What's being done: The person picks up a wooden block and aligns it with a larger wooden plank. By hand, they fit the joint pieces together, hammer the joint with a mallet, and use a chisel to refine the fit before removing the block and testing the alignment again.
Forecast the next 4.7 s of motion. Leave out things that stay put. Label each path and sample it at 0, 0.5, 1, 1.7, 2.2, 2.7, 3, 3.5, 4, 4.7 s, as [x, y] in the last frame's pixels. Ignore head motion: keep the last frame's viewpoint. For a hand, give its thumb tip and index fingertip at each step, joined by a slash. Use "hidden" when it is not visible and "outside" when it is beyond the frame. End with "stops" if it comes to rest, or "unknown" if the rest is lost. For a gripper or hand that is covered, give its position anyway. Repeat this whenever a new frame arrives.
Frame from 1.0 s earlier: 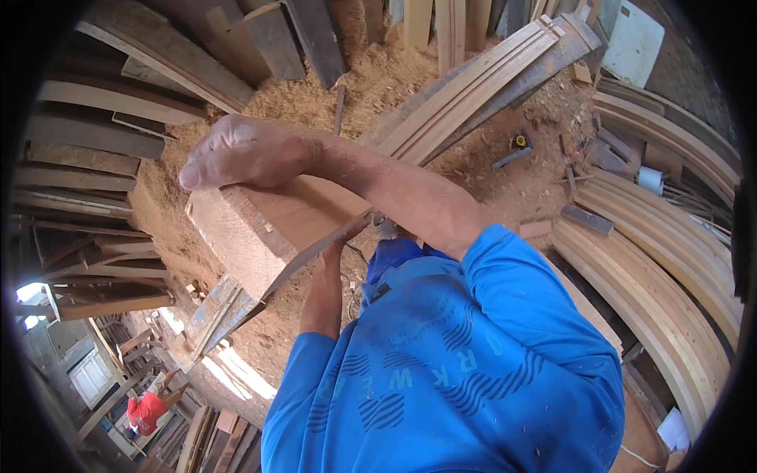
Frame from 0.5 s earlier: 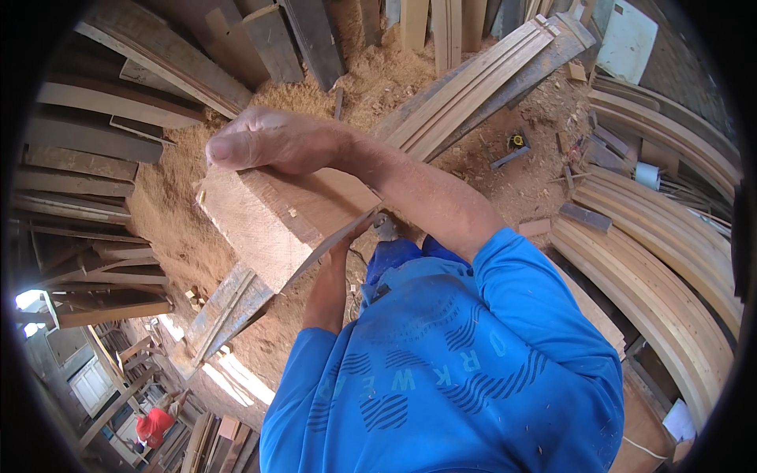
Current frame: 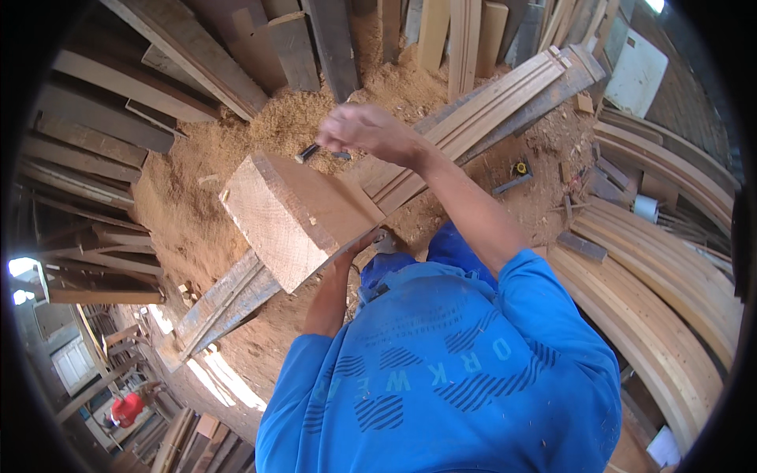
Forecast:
thick rectangular wooden post: [307, 218] [298, 253] [314, 251] [356, 296] [370, 278] [379, 284] [378, 289] [362, 296] [323, 158] [325, 164]
left hand: [370, 229]/[364, 213] [381, 231]/[351, 228] [380, 222]/[361, 232] [384, 226]/[377, 235] [392, 232]/[383, 241] [399, 235]/[387, 248] [397, 235]/[386, 241] [392, 229]/[386, 231] [408, 235]/[393, 239] [434, 258]/[418, 263]
right hand: [330, 133]/[327, 146] [439, 174]/[436, 160] [409, 176]/[400, 159] [390, 196]/[370, 193] [389, 198]/[369, 198] [387, 196]/[368, 201] [386, 197]/[367, 199] [414, 185]/[385, 165] [422, 185]/[385, 160] [353, 190]/[286, 107]

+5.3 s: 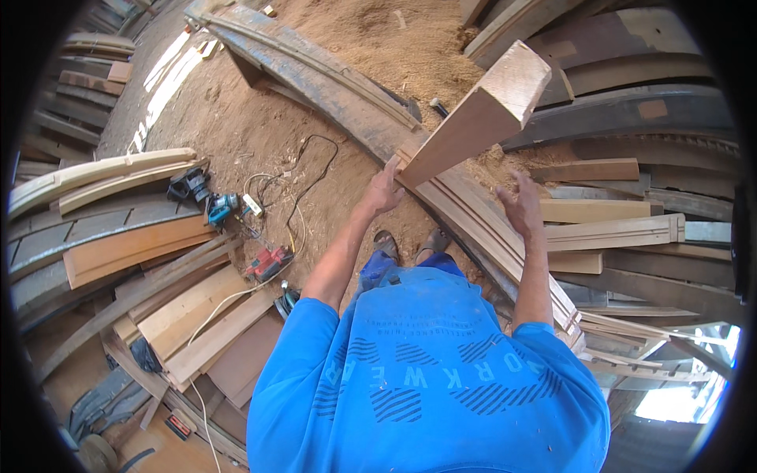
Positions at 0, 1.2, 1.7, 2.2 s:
thick rectangular wooden post: [473, 122] [468, 130] [447, 120] [439, 116]
left hand: [401, 189]/[400, 161] [409, 159]/[413, 159] [413, 187]/[417, 169] [402, 180]/[401, 170]
right hand: [498, 191]/[513, 171] [473, 127]/[497, 61] [474, 125]/[492, 68] [477, 138]/[501, 83]

